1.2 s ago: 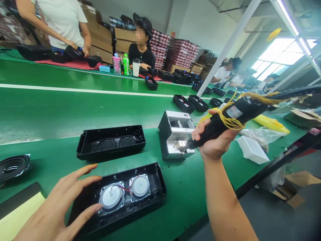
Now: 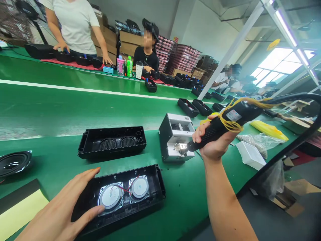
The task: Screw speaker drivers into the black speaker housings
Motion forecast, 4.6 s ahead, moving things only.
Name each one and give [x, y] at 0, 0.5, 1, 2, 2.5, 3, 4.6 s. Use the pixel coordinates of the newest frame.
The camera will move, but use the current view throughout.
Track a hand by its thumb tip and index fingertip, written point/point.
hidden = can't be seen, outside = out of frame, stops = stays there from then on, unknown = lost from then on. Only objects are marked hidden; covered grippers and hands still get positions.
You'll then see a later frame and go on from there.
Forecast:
black electric screwdriver with yellow cord: [226, 123] [234, 132] [189, 135] [74, 141] [70, 152] [78, 155] [237, 134]
black speaker housing with two drivers: [119, 197] [126, 194] [133, 193] [126, 197] [131, 194] [134, 193] [121, 193]
left hand: [98, 202]/[95, 171] [104, 203]/[100, 178] [107, 208]/[101, 182] [109, 206]/[100, 186] [109, 204]/[100, 185] [108, 210]/[102, 181] [126, 214]/[142, 186]
right hand: [247, 128]/[209, 119] [274, 135]/[221, 117] unknown

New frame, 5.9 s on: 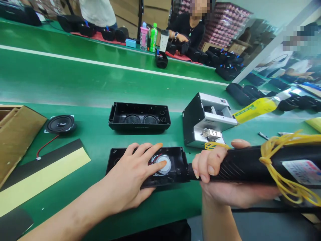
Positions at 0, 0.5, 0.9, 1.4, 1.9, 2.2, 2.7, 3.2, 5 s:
black electric screwdriver with yellow cord: [261, 167] [259, 185] [254, 186] outside outside outside outside outside [238, 214]
left hand: [154, 186]/[165, 166] [156, 186]/[165, 166] [157, 186]/[165, 167] [153, 183]/[165, 166] [148, 175]/[166, 165] [148, 175]/[166, 165] [148, 175]/[167, 164] [148, 175]/[167, 165] [146, 186]/[160, 164]
right hand: [314, 198]/[238, 144] [287, 193]/[229, 162] [247, 183]/[221, 167] unknown

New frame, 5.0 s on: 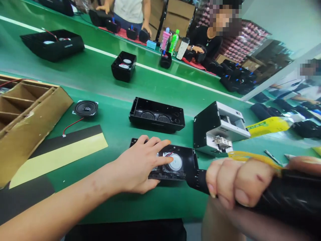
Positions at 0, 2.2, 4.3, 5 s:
black electric screwdriver with yellow cord: [276, 197] outside [271, 182] [220, 165]
left hand: [158, 179]/[172, 161] [155, 173]/[173, 160] [148, 176]/[159, 158] [150, 177]/[160, 158]

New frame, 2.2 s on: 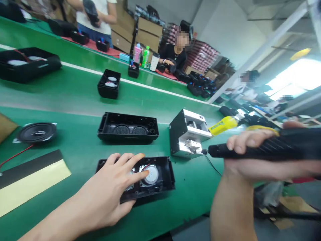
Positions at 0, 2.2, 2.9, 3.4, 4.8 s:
black electric screwdriver with yellow cord: [271, 147] [202, 188] [173, 178] [170, 190] [272, 131]
left hand: [131, 192]/[149, 174] [123, 199]/[134, 175] [124, 199]/[135, 174] [126, 202]/[134, 175] [121, 189]/[136, 172]
right hand: outside/[276, 127] [223, 200]/[211, 155] [202, 189]/[173, 155] [183, 192]/[154, 173] [298, 139]/[249, 122]

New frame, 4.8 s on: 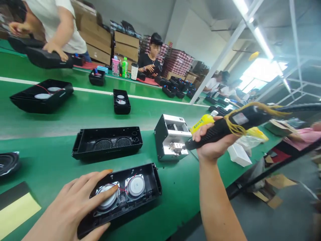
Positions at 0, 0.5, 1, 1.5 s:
black electric screwdriver with yellow cord: [228, 126] [218, 128] [233, 141] [130, 206]
left hand: [103, 212]/[118, 189] [103, 213]/[117, 188] [90, 221]/[108, 190] [97, 229]/[108, 194]
right hand: [244, 130]/[213, 120] [231, 132]/[203, 122] [254, 149]/[215, 125] [140, 198]/[138, 174]

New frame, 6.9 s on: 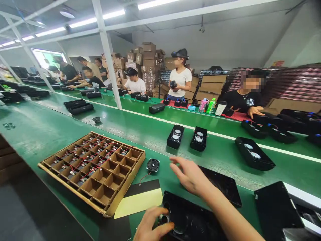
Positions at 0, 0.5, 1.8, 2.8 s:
black speaker housing: [193, 220] [188, 224] [188, 224] [189, 234]
speaker driver with red wire: [153, 165] [155, 165] [202, 233] [203, 231]
right hand: [173, 169]/[171, 163] [153, 161]/[155, 159] outside/[200, 219] outside/[200, 224]

